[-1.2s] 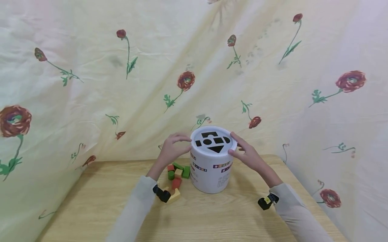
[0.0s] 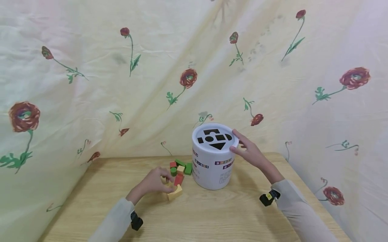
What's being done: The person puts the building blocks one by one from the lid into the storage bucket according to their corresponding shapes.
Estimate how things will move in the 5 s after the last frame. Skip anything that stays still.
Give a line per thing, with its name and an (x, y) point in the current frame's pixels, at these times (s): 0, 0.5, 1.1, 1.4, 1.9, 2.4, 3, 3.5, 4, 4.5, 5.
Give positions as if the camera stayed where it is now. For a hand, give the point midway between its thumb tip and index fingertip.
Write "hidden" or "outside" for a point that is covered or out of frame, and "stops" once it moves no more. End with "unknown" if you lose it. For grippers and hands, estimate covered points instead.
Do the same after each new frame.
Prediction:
yellow arch block: (175, 194) (175, 194) (175, 194) (175, 192) (178, 192) (179, 172) (188, 141) (206, 128) (210, 130) (214, 131) (214, 131)
left hand: (180, 187) (178, 195) (182, 194) (181, 195) (185, 192) (187, 175) (197, 142) (214, 128) (218, 129) (218, 131) (215, 133)

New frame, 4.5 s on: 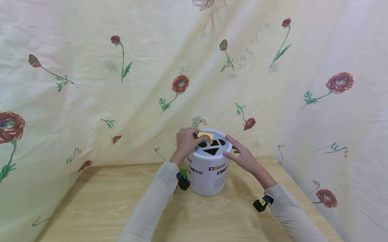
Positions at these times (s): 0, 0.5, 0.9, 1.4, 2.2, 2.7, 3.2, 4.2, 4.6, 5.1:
left hand: (211, 136) (208, 137) (207, 134) (209, 134) (208, 136) (207, 135) (194, 137) (183, 173) (182, 176) (182, 176)

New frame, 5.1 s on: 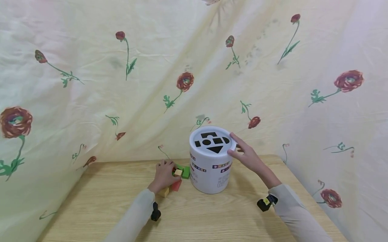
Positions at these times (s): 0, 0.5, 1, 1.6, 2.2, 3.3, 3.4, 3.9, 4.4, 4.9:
yellow cube block: (178, 173) (179, 172) (178, 168) (173, 146) (193, 134) (219, 138) (219, 137) (218, 137) (218, 139) (219, 142)
left hand: (185, 173) (186, 174) (186, 169) (181, 147) (199, 135) (224, 137) (224, 137) (222, 137) (222, 139) (224, 143)

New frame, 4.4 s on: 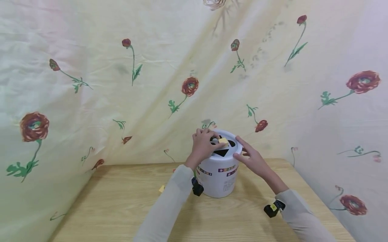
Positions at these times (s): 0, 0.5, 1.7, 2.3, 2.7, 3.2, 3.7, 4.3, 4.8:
left hand: (228, 142) (229, 146) (209, 134) (192, 157) (185, 173) (183, 179) stops

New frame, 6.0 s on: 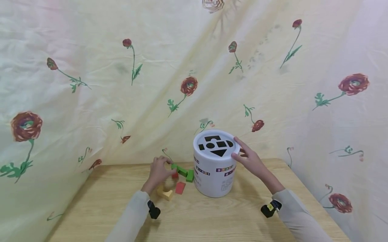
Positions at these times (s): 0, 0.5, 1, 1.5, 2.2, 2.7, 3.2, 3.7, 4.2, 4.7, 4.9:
green cylinder block: (174, 167) (175, 159) (179, 145) (187, 140) (199, 140) (205, 142) (208, 143) stops
left hand: (181, 167) (182, 158) (185, 145) (193, 139) (205, 139) (211, 141) (215, 142) stops

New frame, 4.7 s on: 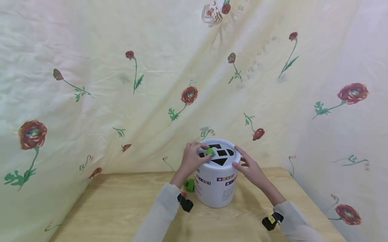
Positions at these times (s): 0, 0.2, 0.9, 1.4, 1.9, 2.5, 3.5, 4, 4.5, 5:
left hand: (217, 151) (217, 152) (216, 151) (216, 152) (217, 151) (215, 150) (200, 149) (192, 157) (188, 170) (183, 177)

